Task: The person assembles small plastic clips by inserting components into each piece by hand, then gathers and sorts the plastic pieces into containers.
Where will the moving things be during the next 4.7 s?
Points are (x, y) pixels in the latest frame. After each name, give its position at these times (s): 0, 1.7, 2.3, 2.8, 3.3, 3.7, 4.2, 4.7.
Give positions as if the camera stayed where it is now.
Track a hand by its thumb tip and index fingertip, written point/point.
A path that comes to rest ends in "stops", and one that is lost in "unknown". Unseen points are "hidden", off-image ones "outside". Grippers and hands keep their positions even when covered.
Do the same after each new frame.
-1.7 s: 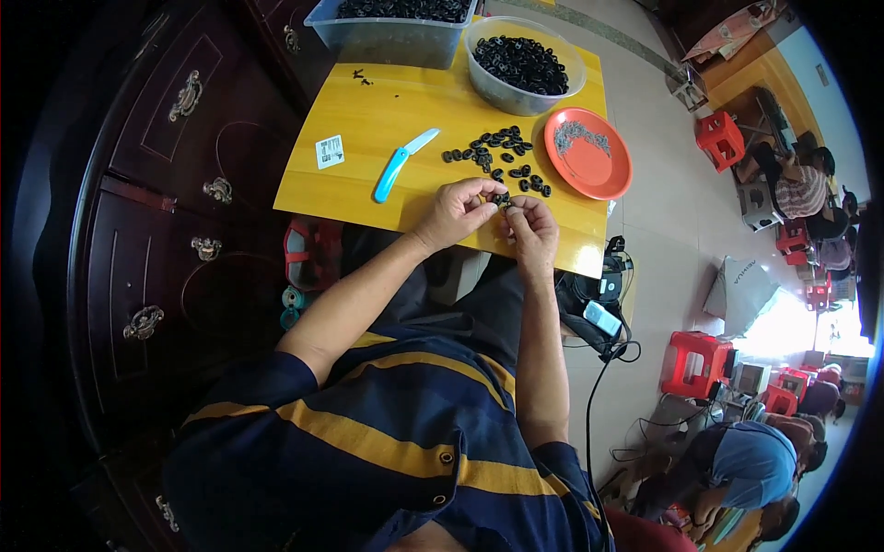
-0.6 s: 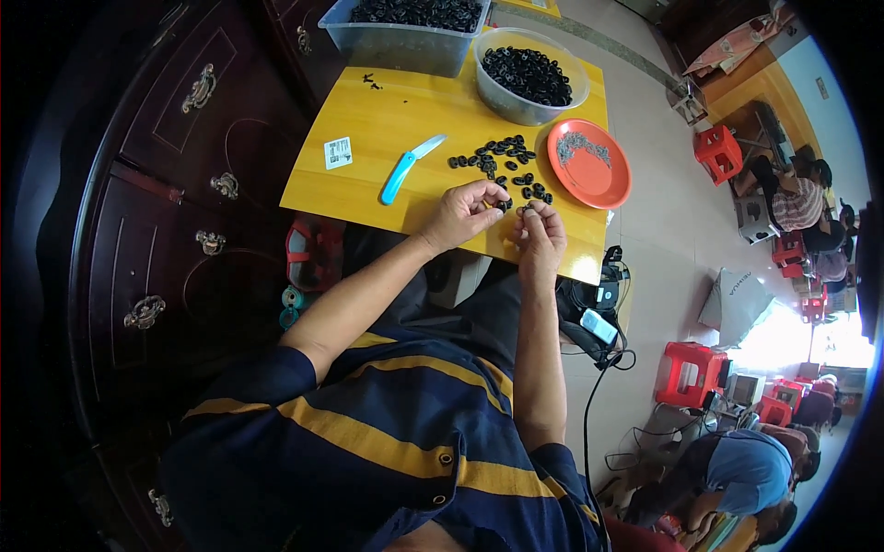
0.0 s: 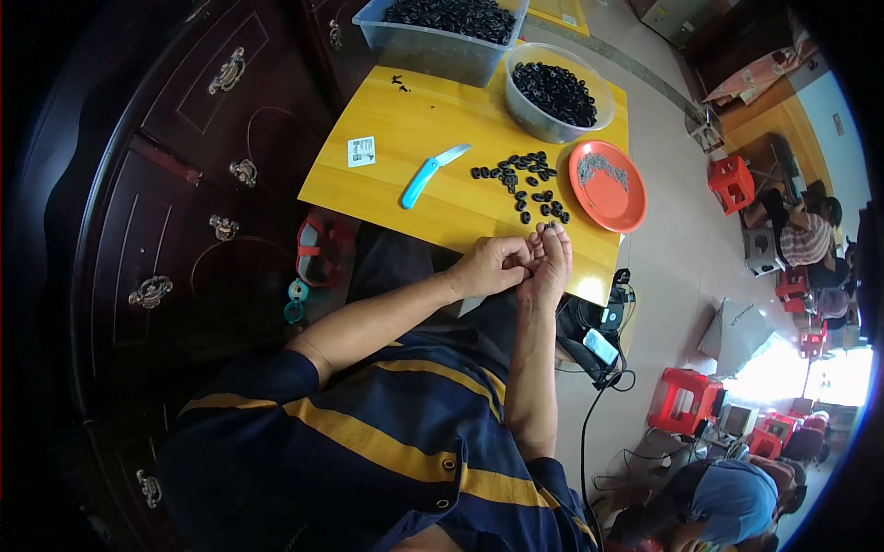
left hand: (524, 271)/(525, 265) (501, 231)/(514, 218) (502, 230)/(519, 221) (509, 230)/(522, 209) (510, 236)/(518, 218) stops
right hand: (551, 230)/(554, 225) (519, 230)/(517, 226) (514, 229)/(509, 226) (521, 224)/(513, 223) (522, 227)/(514, 228) stops

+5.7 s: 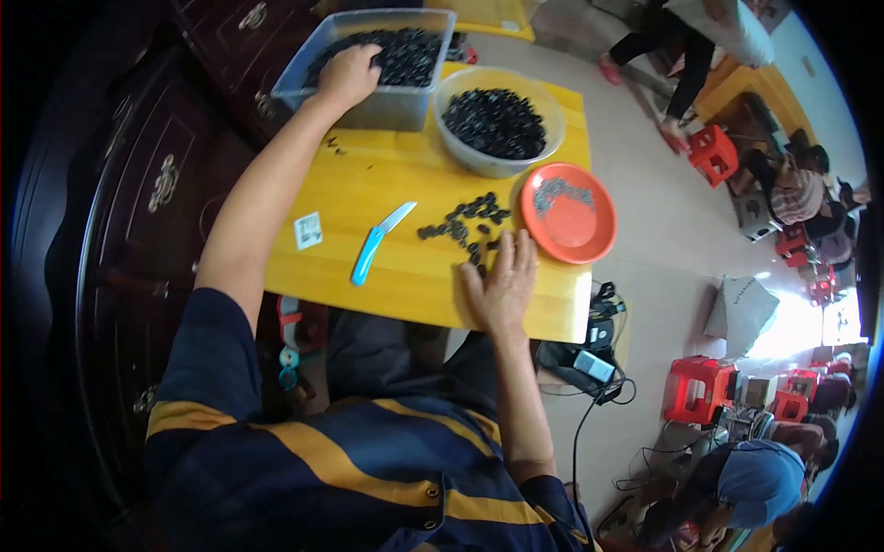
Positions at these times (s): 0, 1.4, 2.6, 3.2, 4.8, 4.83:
bunch of black oval plastic pieces: (478, 228) (494, 246) (516, 283) (500, 312) (494, 308) (494, 306)
left hand: (374, 68)/(375, 49) (512, 264)/(526, 237) (525, 304)/(545, 272) (502, 306)/(524, 284) (473, 290)/(491, 270) (472, 284)/(490, 265)
right hand: (469, 267)/(508, 233) (518, 276)/(532, 243) (507, 338)/(485, 330) (508, 316)/(478, 309) (489, 316)/(456, 312) (489, 315)/(455, 312)

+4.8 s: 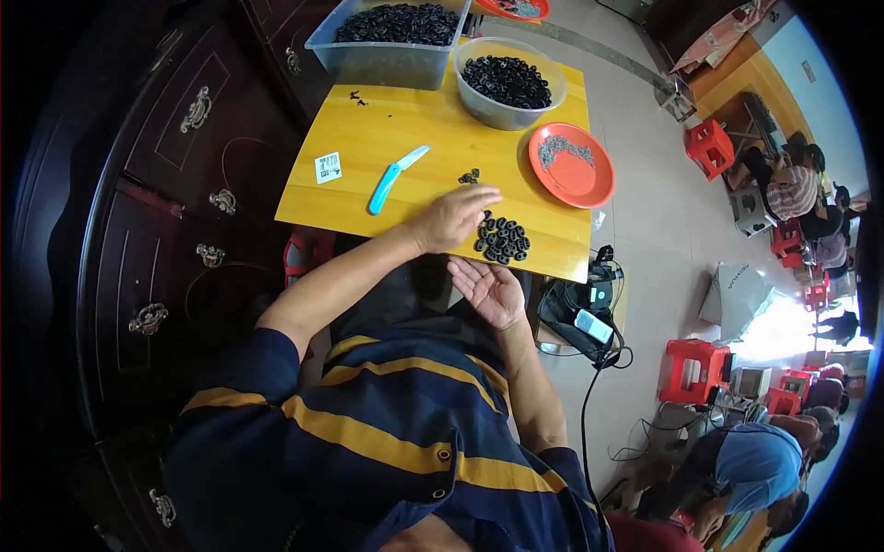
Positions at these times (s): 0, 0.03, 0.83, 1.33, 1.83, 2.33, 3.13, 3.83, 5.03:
bunch of black oval plastic pieces: (501, 239) (502, 238) (504, 239) (501, 247) (507, 247) (507, 277) (543, 128) (558, 32) hidden
left hand: (481, 223)/(499, 205) (481, 218)/(498, 201) (458, 261)/(482, 242) (470, 227)/(496, 209) (508, 258)/(517, 215) (514, 278)/(531, 252) (520, 299)/(532, 271) (447, 235)/(447, 226) (450, 211)/(453, 204)
right hand: (494, 258)/(463, 254) (494, 258)/(461, 254) (484, 249)/(455, 244) (491, 256)/(467, 249) (495, 260)/(482, 252) (512, 259)/(493, 248) (523, 258)/(510, 244) (567, 28)/(556, 15) (524, 169)/(513, 167)

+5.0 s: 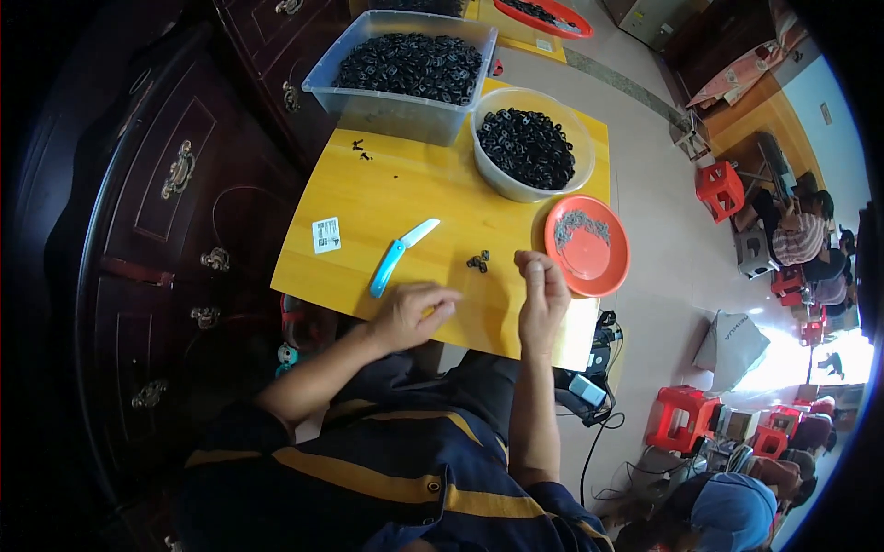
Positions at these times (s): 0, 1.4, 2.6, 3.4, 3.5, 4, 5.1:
handful of black plastic rings: hidden hidden (533, 153) (517, 53) (523, 56) (523, 50) (505, 15)
left hand: (454, 304)/(457, 295) (557, 184)/(568, 156) (545, 158)/(535, 148) (535, 58)/(518, 57) (536, 59)/(518, 57) (536, 55)/(521, 44) (517, 16)/(502, 26)
right hand: (536, 262)/(525, 257) (497, 289)/(494, 287) stops

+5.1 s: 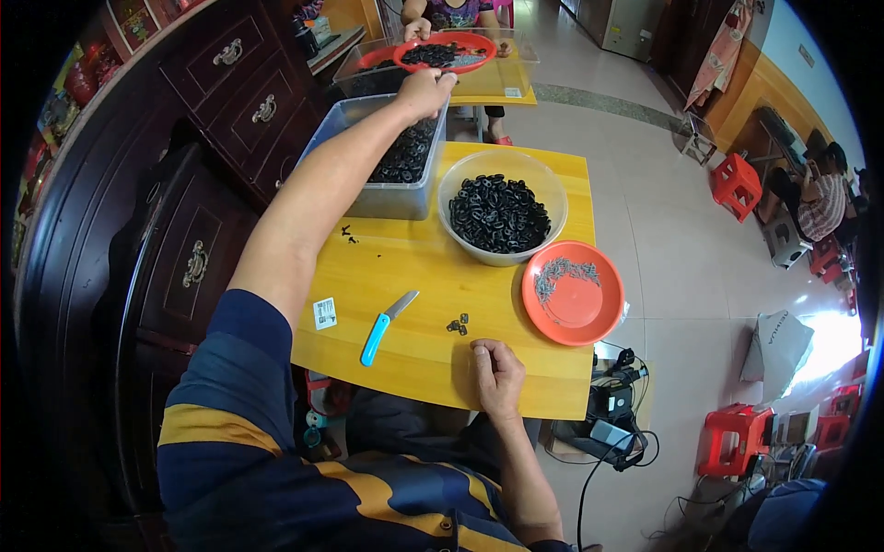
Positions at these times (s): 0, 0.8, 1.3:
handful of black plastic rings: (445, 77) (427, 80) hidden
left hand: (455, 75)/(448, 89) (435, 70)/(425, 61) (472, 78)/(468, 70)

